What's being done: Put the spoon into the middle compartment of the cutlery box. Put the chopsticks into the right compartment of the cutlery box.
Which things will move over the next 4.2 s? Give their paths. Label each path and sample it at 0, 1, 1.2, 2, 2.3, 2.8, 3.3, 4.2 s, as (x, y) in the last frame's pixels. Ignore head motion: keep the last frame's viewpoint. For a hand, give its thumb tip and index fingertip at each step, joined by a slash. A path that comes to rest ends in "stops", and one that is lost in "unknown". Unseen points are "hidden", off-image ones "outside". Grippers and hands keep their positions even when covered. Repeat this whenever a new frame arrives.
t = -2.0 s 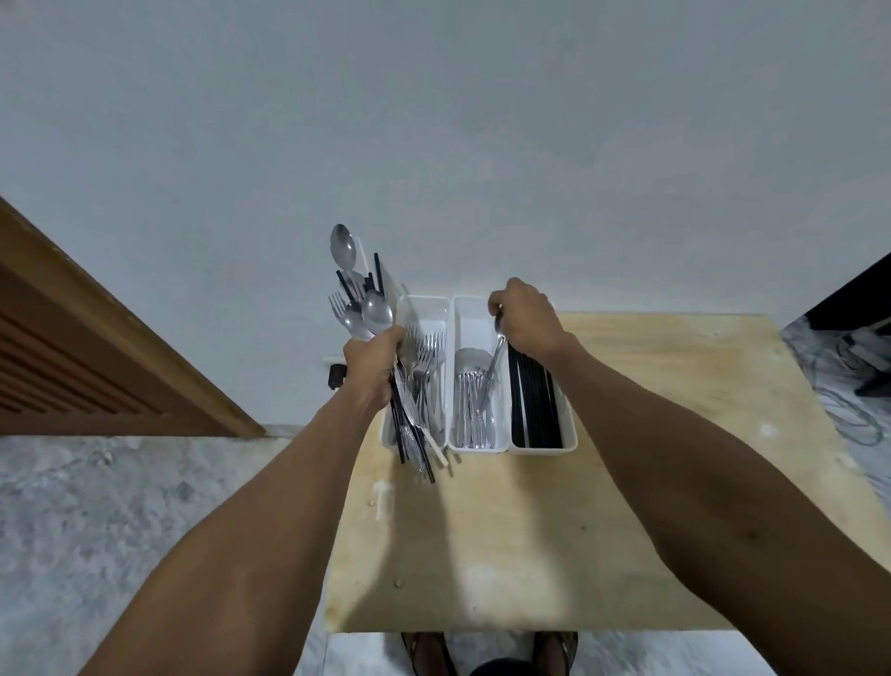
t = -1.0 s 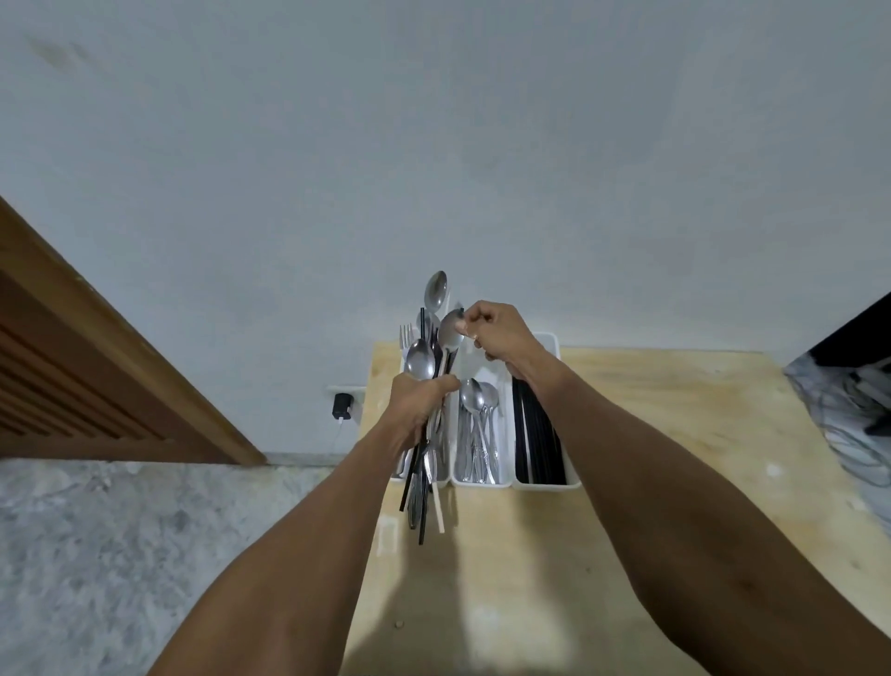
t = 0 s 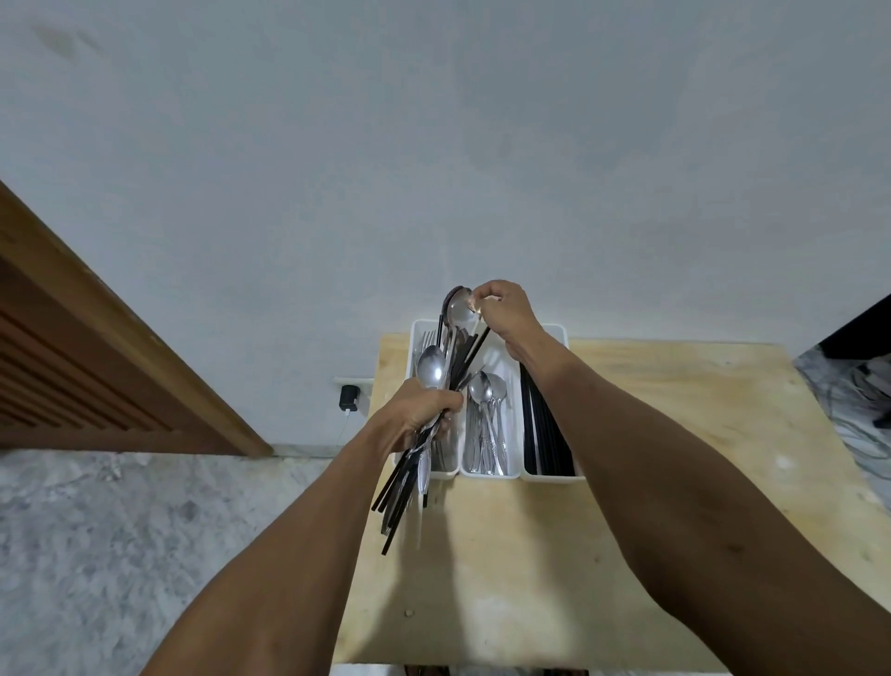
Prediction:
bunch of mixed cutlery: (427, 415) (414, 416) (417, 419) (401, 407) (395, 403) (409, 411) (440, 424) (445, 415)
metal spoon: (455, 343) (494, 395) hidden hidden hidden hidden hidden hidden
metal fork: hidden hidden hidden (485, 342) (454, 367) hidden hidden hidden
few black chopsticks: hidden hidden hidden hidden hidden hidden (456, 391) (563, 380)
left hand: (454, 414)/(451, 409) (438, 406)/(437, 396) (441, 409)/(435, 403) (426, 377)/(418, 379) (421, 374)/(411, 375) (443, 384)/(432, 389) (469, 407)/(464, 407) (474, 397)/(472, 389)
right hand: (468, 304)/(467, 303) (516, 359)/(506, 362) (493, 358)/(486, 372) (522, 321)/(518, 322) (469, 375)/(477, 380) (455, 333)/(450, 356) (482, 331)/(481, 340) (560, 343)/(562, 358)

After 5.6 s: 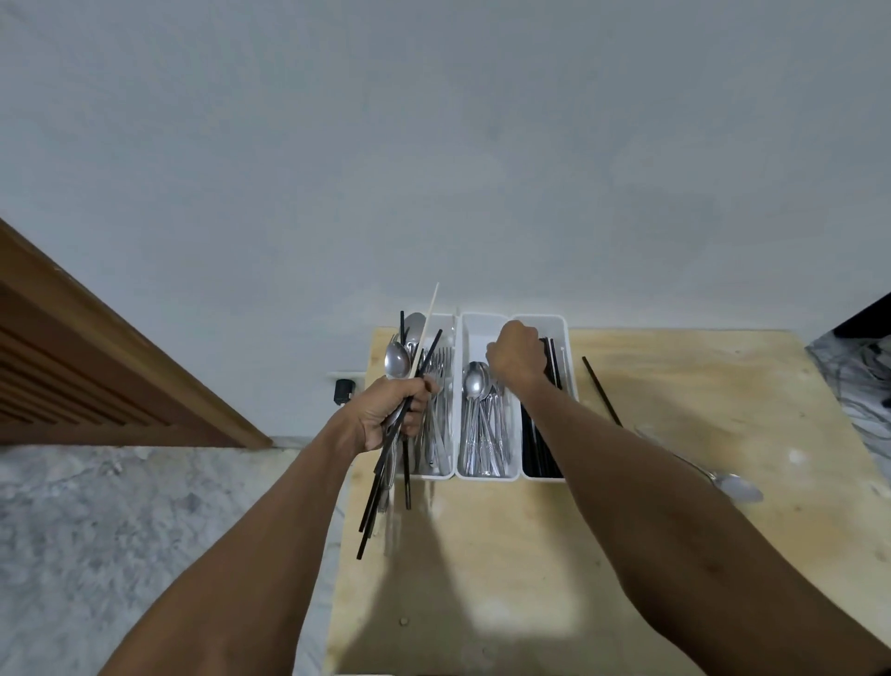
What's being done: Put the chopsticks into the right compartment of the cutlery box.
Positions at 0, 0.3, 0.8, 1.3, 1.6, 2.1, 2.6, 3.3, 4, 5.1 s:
bunch of mixed cutlery: (397, 418) (398, 424) (416, 422) (414, 420) (428, 421) (434, 430) (431, 440) (459, 432) (471, 418) (450, 422)
metal spoon: hidden hidden (450, 332) (490, 387) hidden hidden hidden hidden hidden hidden
bunch of black and pale chopsticks: hidden hidden hidden hidden hidden (469, 355) (545, 320) (539, 337) (539, 359) (618, 311)
left hand: (426, 402)/(433, 393) (428, 409)/(437, 400) (450, 403)/(457, 396) (447, 399)/(450, 398) (469, 398)/(460, 401) (477, 405)/(466, 400) (487, 389)/(475, 410) (478, 380)/(483, 387) (518, 377)/(512, 388) (475, 363)/(475, 379)
right hand: (504, 352)/(504, 356) (460, 336)/(456, 346) (462, 303)/(464, 305) (500, 357)/(497, 370) (456, 318)/(451, 341) (457, 332)/(456, 339) (582, 276)/(572, 279) (576, 274)/(561, 306) (502, 349)/(509, 366) (611, 292)/(593, 307)

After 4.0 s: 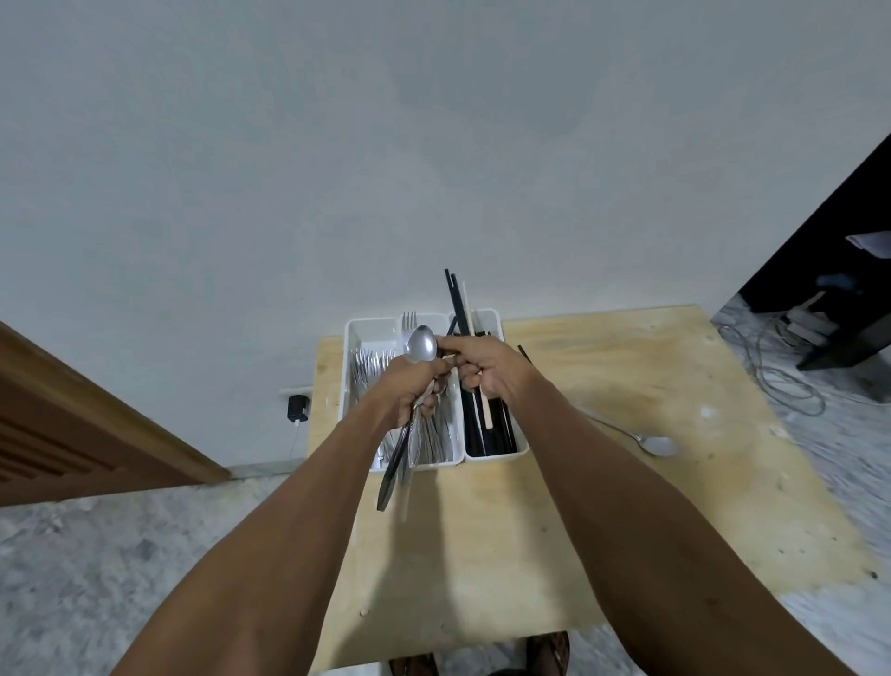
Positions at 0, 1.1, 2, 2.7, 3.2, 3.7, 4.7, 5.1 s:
bunch of mixed cutlery: (411, 407) (393, 415) (382, 373) (371, 379) (353, 363) (358, 382) (390, 372) (395, 370)
bunch of black and pale chopsticks: (469, 346) (534, 296) hidden hidden hidden hidden hidden hidden
metal spoon: hidden hidden hidden (393, 398) (393, 386) (437, 387) hidden hidden
pale wooden chopstick: hidden hidden hidden hidden hidden (376, 415) (400, 420) (404, 416)
left hand: (450, 364)/(446, 374) (413, 357)/(413, 371) (382, 323)/(384, 339) (354, 320)/(362, 339) (328, 315)/(346, 334) (363, 343)/(363, 342) (385, 363)/(393, 340) (395, 355)/(397, 346)
right hand: (435, 341)/(443, 356) (526, 280)/(513, 295) (407, 379)/(418, 396) (400, 425)/(412, 422) (394, 425)/(407, 425) (434, 420)/(444, 422) (407, 399)/(419, 407) (412, 391)/(431, 398)

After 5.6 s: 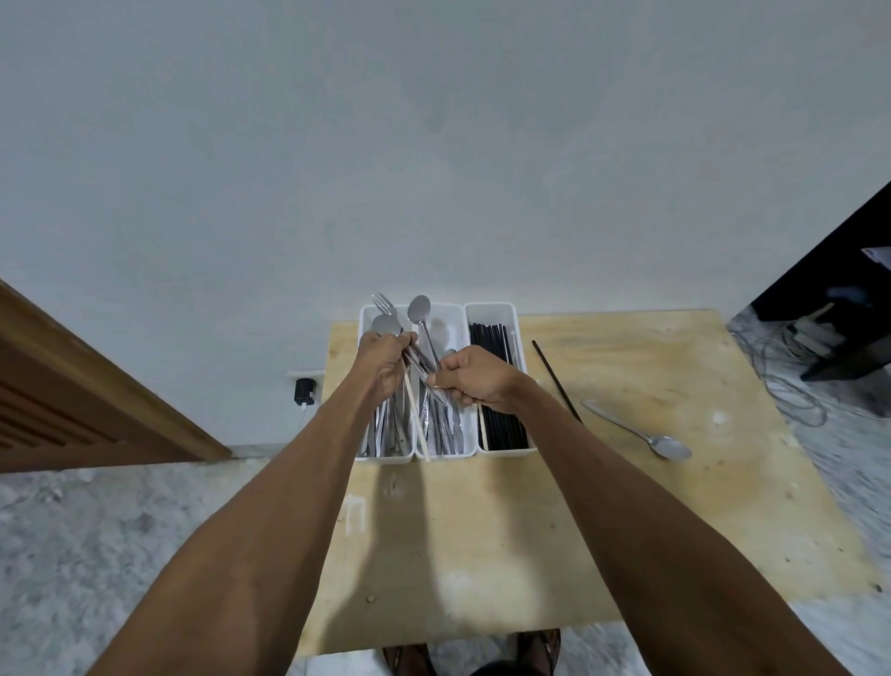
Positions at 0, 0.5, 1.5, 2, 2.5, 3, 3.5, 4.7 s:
bunch of mixed cutlery: (406, 357) (355, 330) (364, 276) hidden hidden hidden hidden hidden
pair of metal spoons: (432, 355) (436, 354) (437, 378) (438, 389) stops
pale wooden chopstick: (415, 407) (397, 362) (402, 337) (503, 369) (496, 384) stops
single black chopstick: (564, 394) (564, 394) (564, 394) (564, 394) (564, 394) (564, 394) (554, 403) (558, 364)
long metal spoon: (639, 433) (639, 433) (639, 433) (639, 433) (639, 433) (639, 433) (622, 424) (566, 372)
left hand: (409, 339)/(412, 336) (359, 306)/(356, 302) (358, 257)/(379, 264) (395, 384)/(387, 396) (443, 363)/(429, 358) (605, 428)/(597, 403) (606, 428)/(598, 424) (569, 404)/(561, 384)
right hand: (428, 382)/(442, 389) (445, 395)/(449, 398) (415, 365)/(419, 381) (513, 400)/(513, 405) (590, 371)/(582, 379) (729, 428)/(745, 415) (719, 438)/(739, 426) (665, 375)/(653, 390)

